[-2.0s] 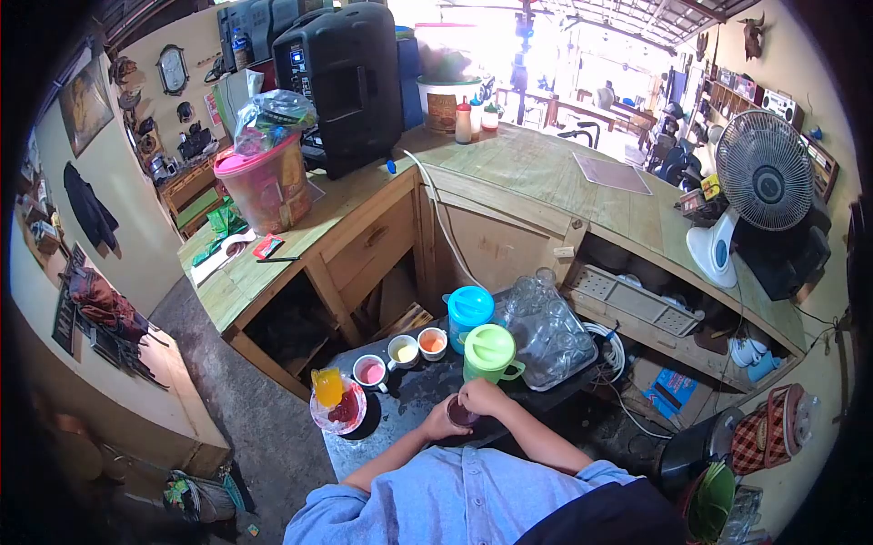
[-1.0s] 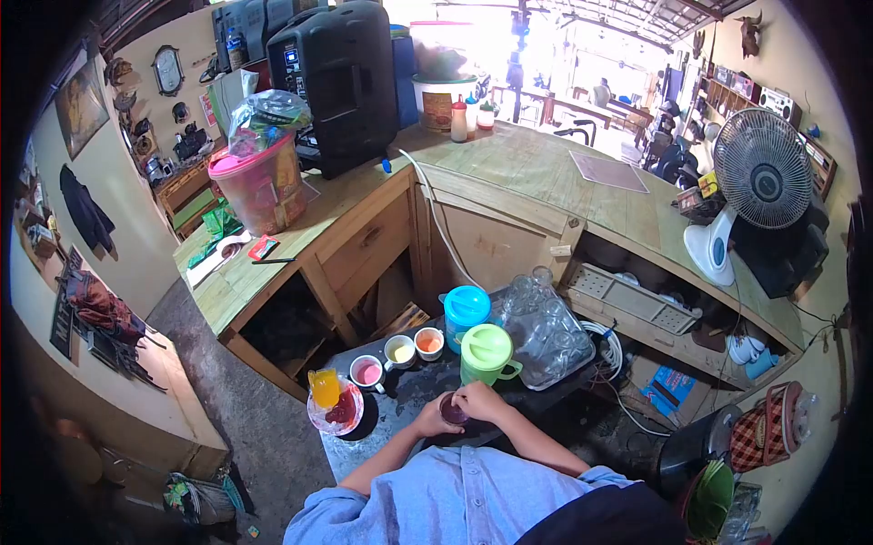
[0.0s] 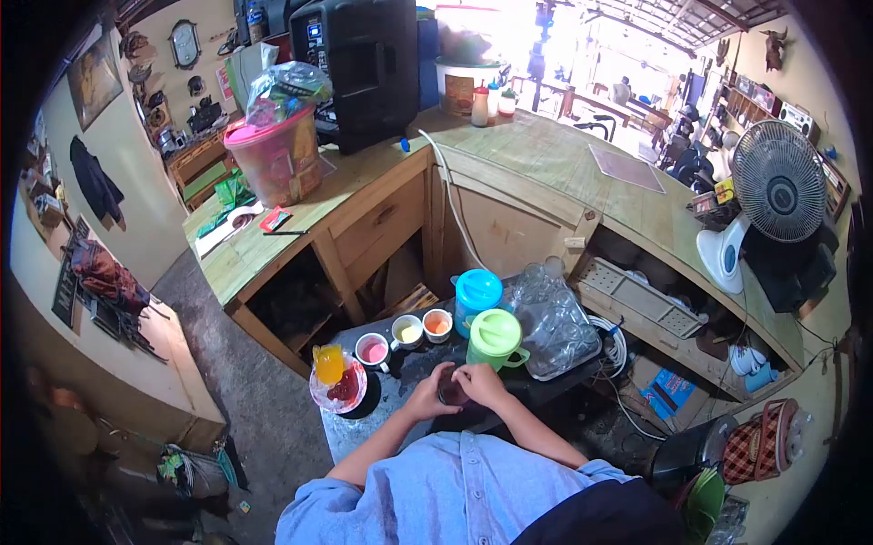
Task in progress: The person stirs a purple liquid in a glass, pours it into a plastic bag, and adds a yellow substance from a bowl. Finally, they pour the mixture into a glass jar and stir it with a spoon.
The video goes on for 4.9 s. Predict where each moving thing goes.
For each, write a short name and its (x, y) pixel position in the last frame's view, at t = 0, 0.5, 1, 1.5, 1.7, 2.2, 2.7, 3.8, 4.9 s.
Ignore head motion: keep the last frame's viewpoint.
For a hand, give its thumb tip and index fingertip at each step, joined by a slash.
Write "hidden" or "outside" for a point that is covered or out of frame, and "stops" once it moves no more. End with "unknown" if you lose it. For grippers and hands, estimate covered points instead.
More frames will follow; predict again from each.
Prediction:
green lidded plastic pitcher: (494, 339) (494, 339) (493, 344) (495, 373) (487, 382) (487, 393) (485, 396) stops
left hand: (461, 410)/(453, 364) (449, 381)/(453, 368) (450, 386)/(444, 370) (458, 397)/(437, 367) stops
right hand: (456, 375)/(456, 378) (444, 375)/(444, 366) (500, 342)/(517, 327) (500, 372)/(508, 357) (491, 381)/(503, 369) (479, 388)/(497, 375) (471, 388)/(495, 384) (472, 386)/(501, 389) (471, 385)/(504, 388)

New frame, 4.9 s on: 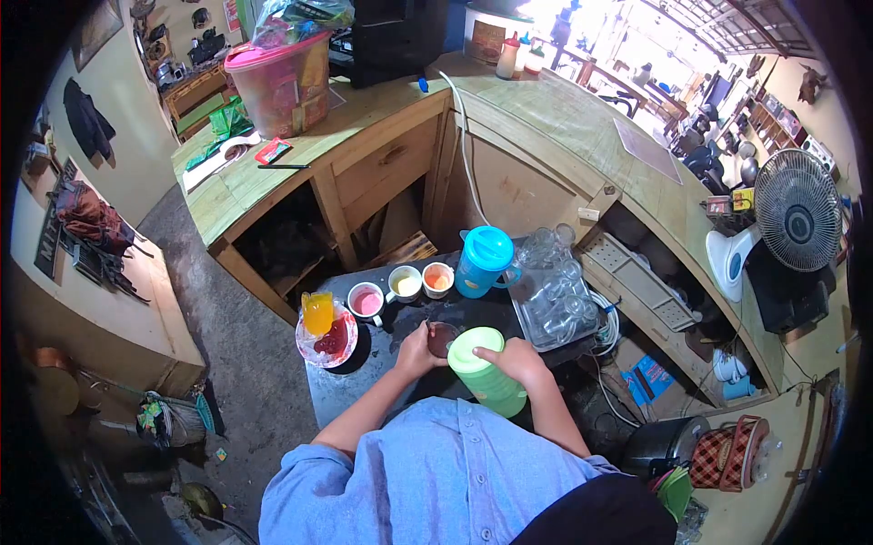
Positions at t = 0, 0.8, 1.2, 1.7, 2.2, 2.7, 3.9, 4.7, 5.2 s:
green lidded plastic pitcher: (486, 369) (505, 321) stops
plastic bag of yellow syrup: (316, 313) (316, 313) (316, 313) (316, 313) (316, 313) (316, 313) (323, 317) (326, 307) (408, 325)
left hand: (453, 359)/(433, 332) (453, 360)/(436, 327) (452, 361)/(441, 330) (456, 360)/(442, 324) (447, 367)/(436, 318) (322, 293)/(314, 279) (318, 301)/(311, 303) (311, 296)/(309, 298) (395, 302)/(393, 302)
right hand: (474, 352)/(505, 358) (517, 327)/(525, 319) (444, 346)/(442, 322) (441, 348)/(437, 342) (443, 343)/(442, 340) (441, 342)/(441, 340) (443, 343)/(441, 342) (487, 341)/(482, 339) (510, 326)/(499, 326)

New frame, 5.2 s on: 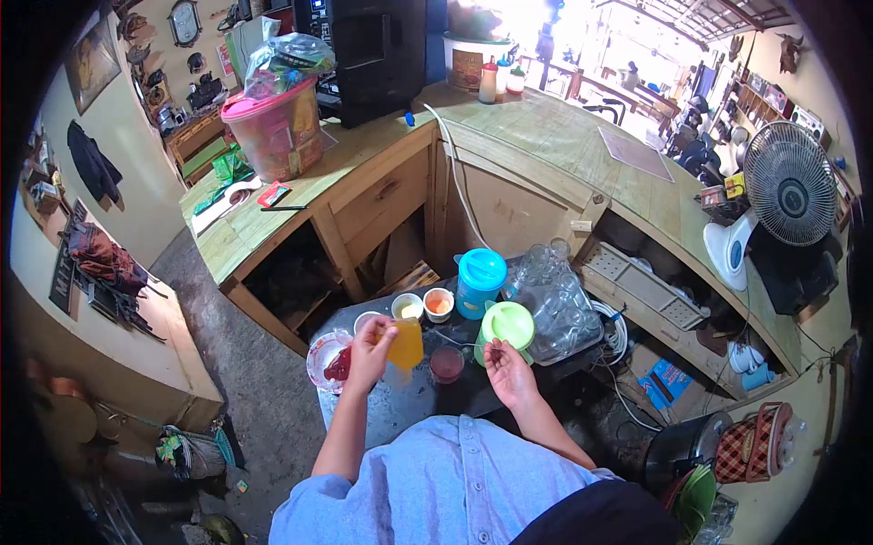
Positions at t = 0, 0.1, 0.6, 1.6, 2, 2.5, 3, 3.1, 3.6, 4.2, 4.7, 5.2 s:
metal spoon: (467, 345) (465, 343) (460, 344) (460, 345) (459, 345) (461, 340) (453, 340) (456, 334) (463, 349) (474, 351) (488, 373) (477, 375)
plastic bag of yellow syrup: (404, 346) (413, 349) (425, 360) (423, 366) (420, 368) (387, 352) (329, 349) stops
left hand: (392, 327)/(390, 326) (403, 332)/(399, 331) (422, 342)/(417, 339) (421, 341)/(415, 341) (419, 343)/(413, 343) (379, 333)/(375, 334) (319, 340)/(316, 342) (322, 346)/(319, 347) (329, 346)/(320, 341) (332, 345)/(329, 344) (362, 348)/(343, 330) (439, 385)/(432, 348)
right hand: (506, 342)/(495, 342) (507, 341)/(496, 342) (505, 343)/(494, 345) (500, 348)/(490, 347) (502, 346)/(494, 344) (501, 348)/(493, 347) (488, 351)/(482, 347) (485, 353)/(479, 347) (471, 375)/(465, 361) (479, 378)/(474, 365) (500, 389)/(495, 378) (495, 388)/(484, 376)

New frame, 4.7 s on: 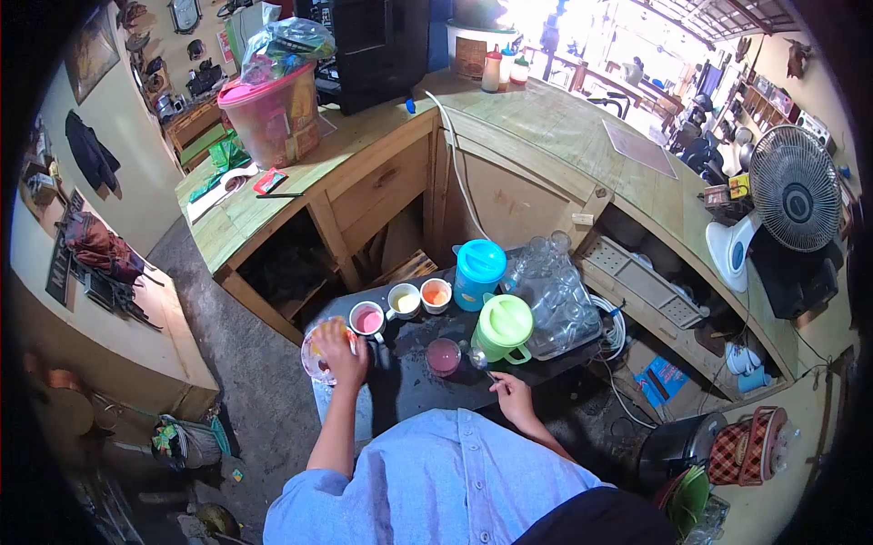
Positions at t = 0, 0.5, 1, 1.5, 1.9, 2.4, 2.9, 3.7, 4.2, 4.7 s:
metal spoon: (484, 367) (474, 369) (475, 372) (471, 364) (473, 370) (472, 365) stops
left hand: (357, 339)/(338, 321) (435, 378)/(428, 340) (443, 381)/(430, 344) (449, 383)/(436, 344) (445, 387)/(434, 347) (447, 386)/(431, 349) (439, 382)/(426, 334) (433, 380)/(418, 362) (433, 386)/(421, 359) (443, 370)/(419, 341)
right hand: (497, 383)/(492, 372) (491, 382)/(481, 370) (492, 382)/(482, 372) (486, 375)/(477, 365) (489, 379)/(480, 370) (486, 377)/(478, 368) stops

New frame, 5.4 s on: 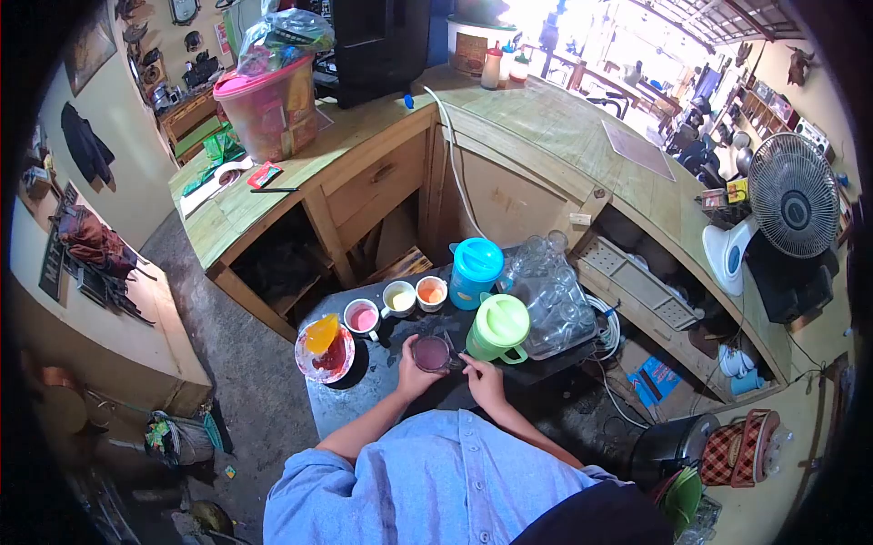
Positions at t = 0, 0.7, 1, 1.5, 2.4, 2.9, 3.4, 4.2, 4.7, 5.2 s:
metal spoon: (457, 353) (429, 355) (426, 357) (428, 346) (456, 358) (452, 351) (456, 352) (429, 348) stops
right hand: (472, 370)/(462, 356) (450, 361)/(442, 355) (443, 362)/(437, 356) (444, 360)/(435, 353) (472, 368)/(460, 363) (470, 360)/(458, 352) (474, 361)/(461, 356) (434, 349)/(432, 342) stops

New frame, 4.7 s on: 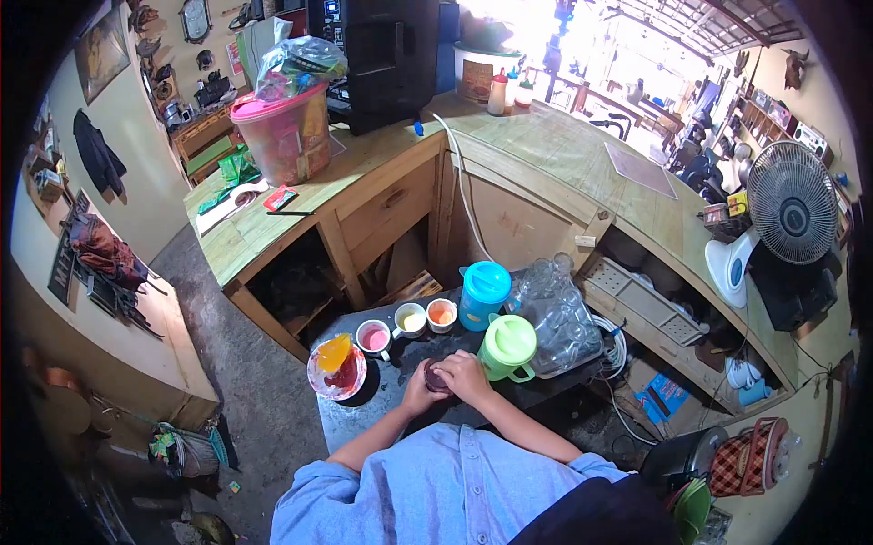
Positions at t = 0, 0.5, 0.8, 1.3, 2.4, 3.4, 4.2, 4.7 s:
glass mug of purple drink: (436, 377) (436, 376) (437, 376) (437, 376) (442, 376) (375, 399) (375, 396) hidden
metal spoon: (435, 371) (437, 367) (439, 366) (441, 369) (471, 373) (446, 376) (540, 342) (624, 344)
left hand: (449, 395)/(433, 360) (450, 394)/(434, 360) (450, 395)/(435, 360) (449, 396)/(434, 360) (451, 396)/(437, 363) (395, 414)/(373, 391) (385, 434)/(381, 424) (581, 300)/(582, 272)
right hand: (439, 373)/(437, 369) (439, 369)/(439, 365) (440, 368)/(441, 364) (443, 368)/(444, 365) (489, 376)/(488, 370) (493, 372)/(484, 371) (562, 371)/(557, 362) (615, 361)/(615, 353)

